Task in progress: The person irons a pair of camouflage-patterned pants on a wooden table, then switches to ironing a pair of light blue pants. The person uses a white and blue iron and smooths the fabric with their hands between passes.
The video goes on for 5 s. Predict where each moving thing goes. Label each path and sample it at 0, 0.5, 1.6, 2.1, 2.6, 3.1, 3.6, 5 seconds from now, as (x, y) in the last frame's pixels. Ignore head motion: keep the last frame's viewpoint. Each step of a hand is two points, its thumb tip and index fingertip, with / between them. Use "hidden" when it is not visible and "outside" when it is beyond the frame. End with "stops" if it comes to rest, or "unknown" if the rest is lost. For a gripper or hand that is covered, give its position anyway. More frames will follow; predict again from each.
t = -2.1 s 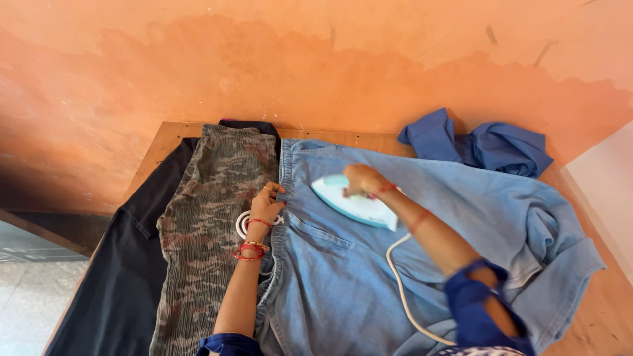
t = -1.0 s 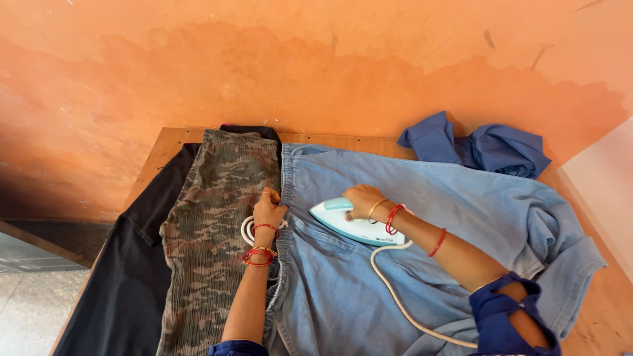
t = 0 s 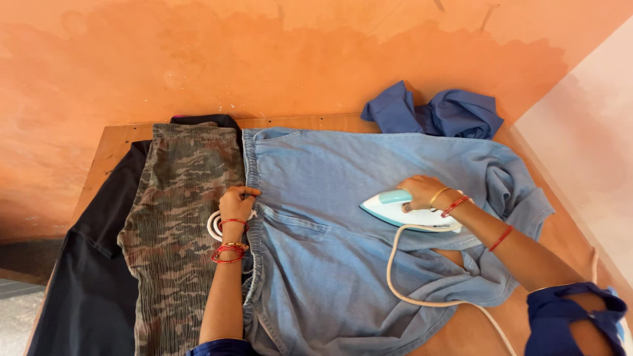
white and blue iron: (411, 212) (321, 190) (388, 230) (432, 304) (346, 251) (371, 305) (367, 252) (380, 253)
light blue drawstring pants: (371, 233) (370, 223) (385, 265) (385, 265) (385, 265) (374, 270) (374, 239) (374, 239)
left hand: (252, 197)/(256, 191) (252, 200)/(254, 190) (278, 200)/(260, 182) (292, 208)/(281, 194) outside/(320, 345) outside (298, 224)/(287, 198) (259, 268)/(260, 237)
right hand: (403, 212)/(396, 194) (313, 190)/(314, 175) (384, 231)/(397, 211) (419, 298)/(432, 274) (330, 245)/(341, 225) (356, 301)/(357, 276) (356, 238)/(367, 223) (367, 248)/(375, 231)

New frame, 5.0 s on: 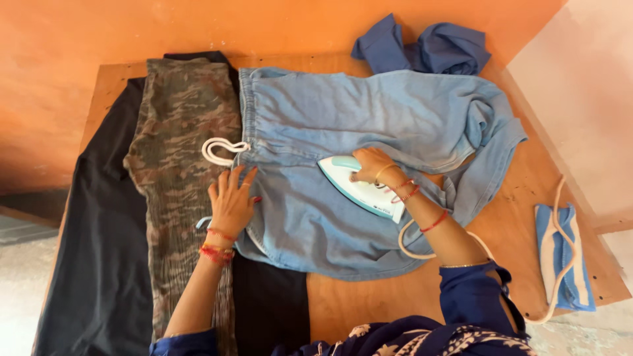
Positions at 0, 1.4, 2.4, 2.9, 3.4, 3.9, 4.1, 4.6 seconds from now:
white and blue iron: (363, 187) (300, 199) (364, 215) (352, 210) (344, 202) (377, 218) (385, 190) (399, 211)
left hand: (253, 199)/(251, 170) (224, 213)/(229, 200) (284, 178)/(276, 152) (281, 177)/(278, 153) (273, 175)/(280, 153) (267, 176)/(277, 154) (266, 175)/(276, 155) (262, 175)/(269, 157)
right hand: (351, 183)/(359, 168) (289, 196)/(291, 179) (357, 209)/(359, 192) (350, 211)/(348, 197) (339, 202)/(339, 187) (371, 216)/(371, 203) (376, 182)/(382, 170) (388, 208)/(390, 194)

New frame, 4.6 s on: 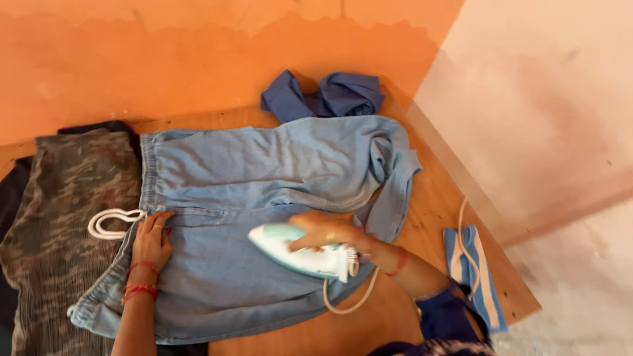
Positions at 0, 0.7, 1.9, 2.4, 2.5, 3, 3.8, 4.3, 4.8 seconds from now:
white and blue iron: (304, 252) (369, 195) (323, 196) (288, 185) (270, 173) (254, 168) (309, 186) (277, 158) (297, 172)
light blue drawstring pants: (267, 210) (270, 217) (253, 214) stops
left hand: (165, 232)/(171, 212) (285, 224)/(292, 217) (235, 180)/(232, 161) (209, 174)/(197, 156) (205, 173)/(196, 158) (191, 180)/(192, 163) (231, 171)/(227, 157) (214, 169)/(213, 160) (217, 166)/(220, 157)
right hand: (290, 251)/(295, 236) (359, 189)/(367, 184) (315, 192)/(320, 183) (280, 179)/(281, 169) (261, 169)/(263, 158) (249, 167)/(249, 162) (308, 183)/(312, 177) (273, 157)/(278, 151) (296, 170)/(298, 167)

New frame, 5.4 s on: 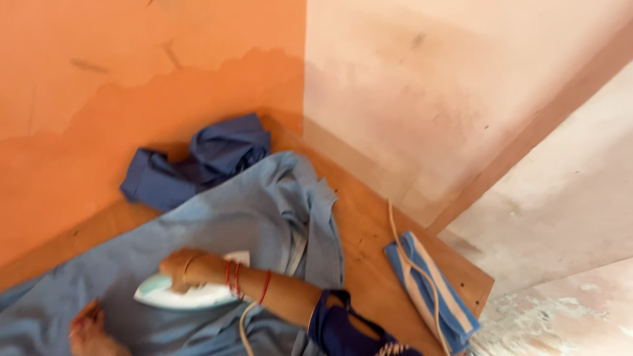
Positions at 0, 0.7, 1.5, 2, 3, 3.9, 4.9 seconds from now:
white and blue iron: (188, 290) (238, 222) (109, 260) (191, 268) (126, 256) (238, 303) outside
light blue drawstring pants: (183, 311) (183, 311) (183, 311) (183, 311) (183, 311) (183, 311) (167, 323)
left hand: (90, 303)/(97, 290) (121, 302)/(111, 290) (62, 316)/(49, 309) (63, 315)/(58, 308) (113, 298)/(73, 293) (113, 294)/(75, 288) (226, 271)/(229, 257)
right hand: (182, 284)/(185, 281) (231, 220)/(234, 215) (93, 257)/(96, 248) (182, 270)/(187, 258) (115, 245)/(123, 238) (232, 306)/(232, 290) outside

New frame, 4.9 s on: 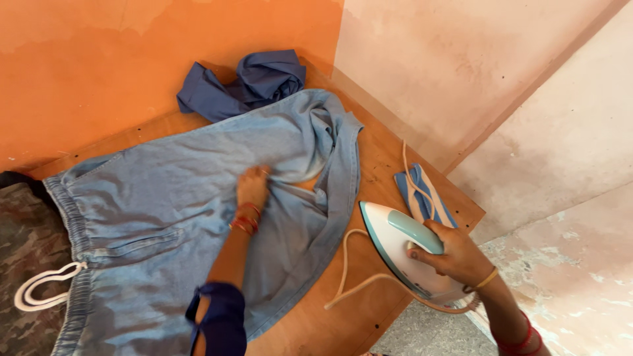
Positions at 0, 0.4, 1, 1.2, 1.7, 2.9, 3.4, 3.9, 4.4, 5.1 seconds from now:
white and blue iron: (410, 253) (405, 245) (396, 239) (385, 231) (389, 228) (400, 249) (300, 239) (294, 212) (256, 214) (228, 246)
left hand: (264, 182)/(268, 171) (314, 178)/(311, 170) (351, 136)/(348, 128) (350, 143)/(349, 126) (308, 229)/(301, 214) (341, 270)/(348, 264) (211, 263)/(201, 239) (187, 248)/(179, 227) (169, 243)/(171, 225) (144, 235)/(151, 222)
right hand: (409, 253)/(418, 243) (402, 247)/(409, 238) (397, 242)/(405, 232) (385, 236)/(394, 226) (388, 233)/(396, 223) (394, 252)/(406, 241) (289, 231)/(302, 220) (281, 203)/(290, 199) (246, 205)/(254, 198) (225, 239)/(226, 227)

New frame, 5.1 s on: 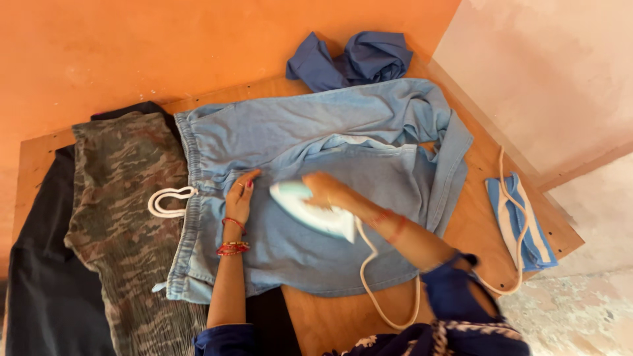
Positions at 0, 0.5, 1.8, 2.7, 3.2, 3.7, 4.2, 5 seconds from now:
white and blue iron: (313, 210) (324, 258) (269, 211) (287, 244) (375, 272) (384, 188) (361, 187) (374, 271)
left hand: (250, 181)/(256, 172) (241, 179)/(252, 172) (193, 223)/(194, 210) (193, 227)/(203, 214) (224, 227)/(220, 214) (323, 195)/(316, 172) (316, 190)/(310, 172) (310, 186)/(310, 172)
right hand: (312, 202)/(313, 192) (322, 231)/(323, 221) (264, 212)/(262, 204) (283, 245)/(280, 234) (372, 270)/(370, 255) (375, 176)/(384, 173) (354, 176)/(361, 167) (368, 268)/(372, 253)

